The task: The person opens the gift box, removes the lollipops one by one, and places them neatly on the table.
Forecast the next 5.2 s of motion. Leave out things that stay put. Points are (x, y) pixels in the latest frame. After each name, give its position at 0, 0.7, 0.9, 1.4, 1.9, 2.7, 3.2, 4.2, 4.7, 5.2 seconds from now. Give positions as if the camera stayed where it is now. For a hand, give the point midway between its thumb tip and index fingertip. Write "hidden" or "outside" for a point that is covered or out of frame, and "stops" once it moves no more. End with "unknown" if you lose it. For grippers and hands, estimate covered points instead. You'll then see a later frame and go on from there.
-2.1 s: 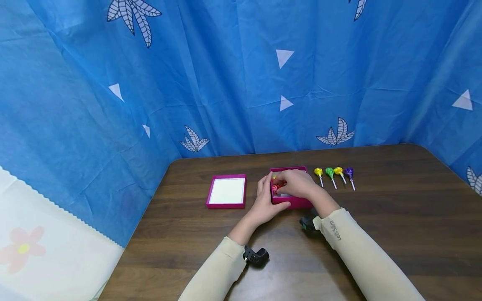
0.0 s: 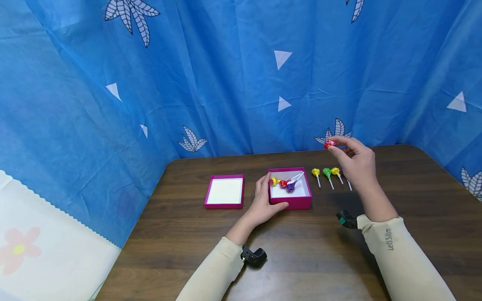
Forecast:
red lollipop: (329, 145) (353, 148) (355, 151) (357, 158) (358, 166) (357, 172) stops
right hand: (332, 141) (356, 143) (359, 147) (361, 154) (362, 162) (361, 170) (360, 171) (360, 170) (365, 167) (364, 167)

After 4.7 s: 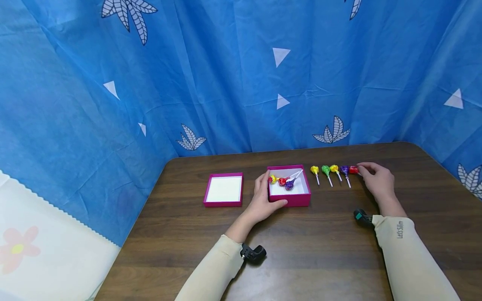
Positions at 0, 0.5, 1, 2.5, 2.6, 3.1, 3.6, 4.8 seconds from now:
right hand: (364, 164) (362, 165) (364, 164) (341, 138) (336, 139) (312, 152) (298, 167) (290, 182)

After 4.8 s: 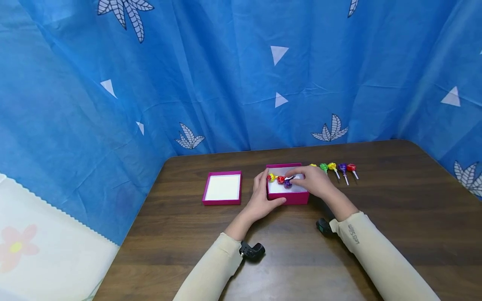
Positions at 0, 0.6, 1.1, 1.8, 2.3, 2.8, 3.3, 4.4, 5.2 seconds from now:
purple lollipop: (288, 184) (288, 183) (289, 185) (288, 184) (285, 180) (288, 173) (309, 167) (348, 171) (359, 182)
right hand: (288, 180) (287, 184) (287, 187) (286, 186) (287, 180) (289, 173) (306, 165) (350, 168) (361, 179)

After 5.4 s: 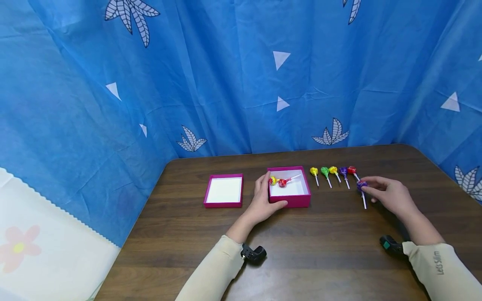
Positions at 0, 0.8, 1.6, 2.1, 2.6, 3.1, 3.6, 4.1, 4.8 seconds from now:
right hand: (363, 184) (363, 188) (363, 189) (364, 187) (369, 179) (356, 166) (331, 159) (301, 167) (285, 177)

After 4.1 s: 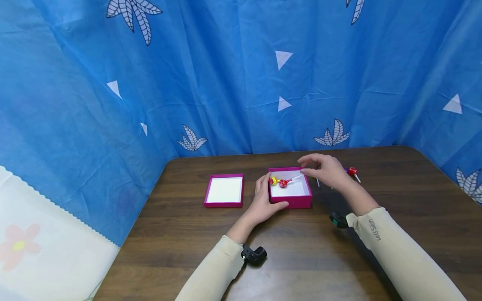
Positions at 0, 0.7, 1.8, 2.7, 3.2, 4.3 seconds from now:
right hand: (302, 167) (286, 177) (283, 184) (283, 188) (283, 189) (282, 181)

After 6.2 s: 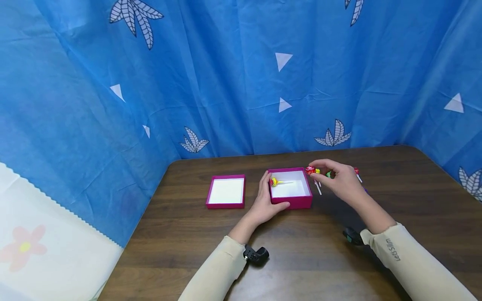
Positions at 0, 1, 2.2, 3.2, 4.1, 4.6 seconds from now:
red lollipop: (311, 171) (344, 180) (348, 194) stops
right hand: (312, 171) (347, 178) (350, 192) (350, 192) (345, 184) (320, 171)

